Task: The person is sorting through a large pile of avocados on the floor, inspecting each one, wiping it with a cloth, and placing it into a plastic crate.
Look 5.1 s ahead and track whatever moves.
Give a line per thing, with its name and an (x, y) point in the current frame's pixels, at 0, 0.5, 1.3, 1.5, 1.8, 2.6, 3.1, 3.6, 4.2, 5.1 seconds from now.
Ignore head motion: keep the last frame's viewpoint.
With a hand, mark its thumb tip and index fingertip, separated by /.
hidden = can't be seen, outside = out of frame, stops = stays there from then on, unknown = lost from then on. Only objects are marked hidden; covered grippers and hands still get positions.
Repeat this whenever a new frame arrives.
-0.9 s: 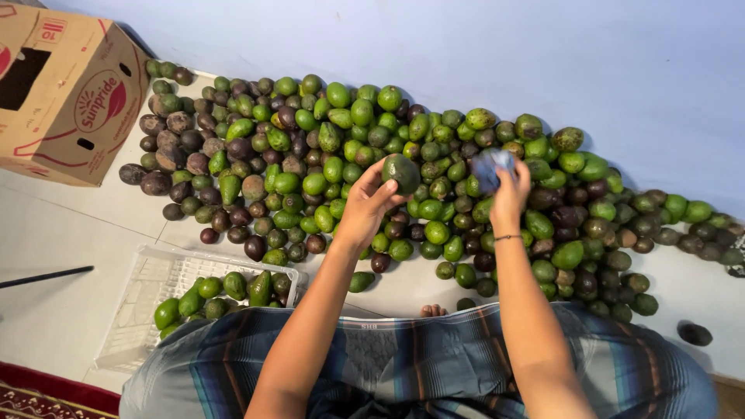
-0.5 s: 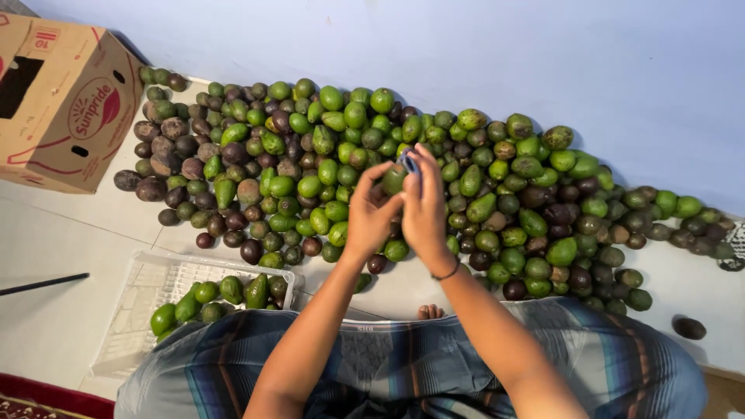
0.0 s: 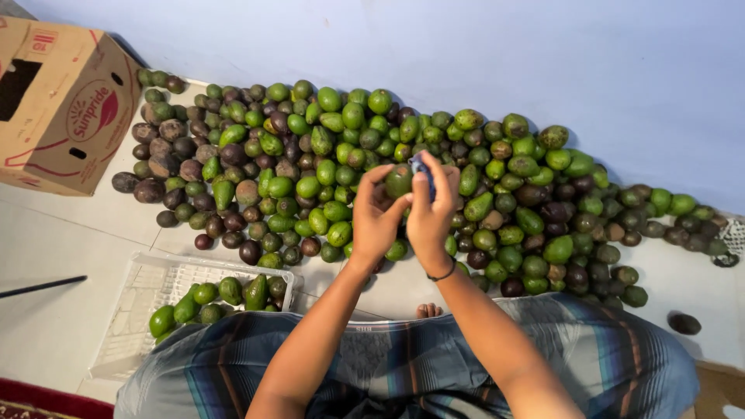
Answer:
dark green avocado: (399, 183) (412, 192) (417, 196) (410, 187) (394, 177) (396, 178) (408, 180) (395, 176) (395, 174) (402, 180)
blue cloth: (423, 173) (428, 186) (430, 181) (423, 176) (410, 174) (409, 170) (426, 172) (402, 186) (408, 176) (429, 178)
left hand: (416, 196)/(396, 168) (425, 209)/(410, 177) (424, 211)/(415, 176) (419, 202)/(405, 170) (401, 190)/(387, 162) (402, 192)/(389, 163) (392, 181)/(392, 158) (405, 191)/(394, 162) stops
right hand: (418, 176)/(418, 154) (418, 156)/(407, 155) (415, 154)/(414, 152) (424, 147)/(414, 162) (403, 172)/(405, 149) (407, 166)/(398, 150) (431, 142)/(410, 142) (402, 181)/(398, 157) (400, 174)/(402, 150) (444, 157)/(430, 148)

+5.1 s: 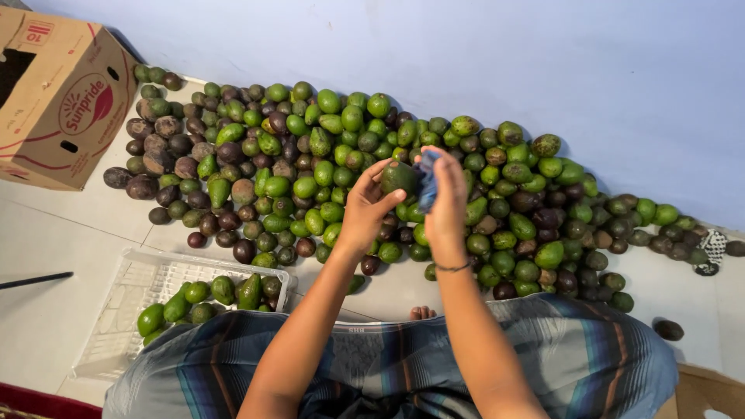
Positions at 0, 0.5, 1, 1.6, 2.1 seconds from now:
dark green avocado: (400, 180) (414, 195) (399, 176) (402, 181) (400, 184)
blue cloth: (427, 179) (427, 181) (414, 175) (417, 175) (411, 173)
left hand: (407, 190)/(393, 158) (416, 216)/(413, 176) (403, 198)/(398, 160) (415, 200)/(401, 162) (406, 204)/(395, 164)
right hand: (442, 159)/(428, 149) (421, 156)/(405, 149) (409, 170)/(407, 150) (423, 152)/(412, 148) (419, 157)/(403, 149)

